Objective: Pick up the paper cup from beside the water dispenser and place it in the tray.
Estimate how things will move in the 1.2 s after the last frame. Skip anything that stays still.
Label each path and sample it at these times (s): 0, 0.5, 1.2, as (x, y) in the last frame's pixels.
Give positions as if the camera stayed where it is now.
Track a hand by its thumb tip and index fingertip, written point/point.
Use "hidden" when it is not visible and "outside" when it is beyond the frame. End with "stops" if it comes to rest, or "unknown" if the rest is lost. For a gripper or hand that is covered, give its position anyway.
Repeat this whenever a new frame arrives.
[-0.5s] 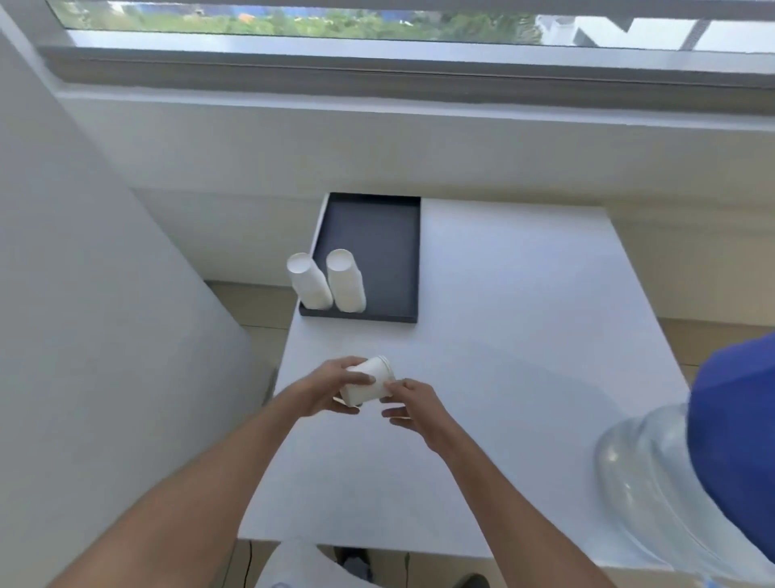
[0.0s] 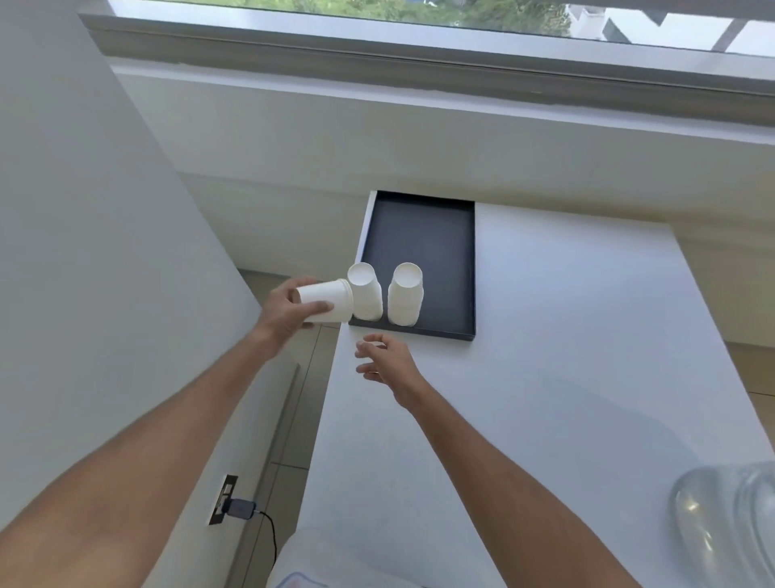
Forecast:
white paper cup: (325, 301) (346, 263) (370, 279)
left hand: (333, 307)/(320, 284) (350, 268)/(332, 239) (372, 295)/(365, 246)
right hand: (358, 344)/(362, 341) (390, 360)/(394, 363) (433, 387)/(433, 388)

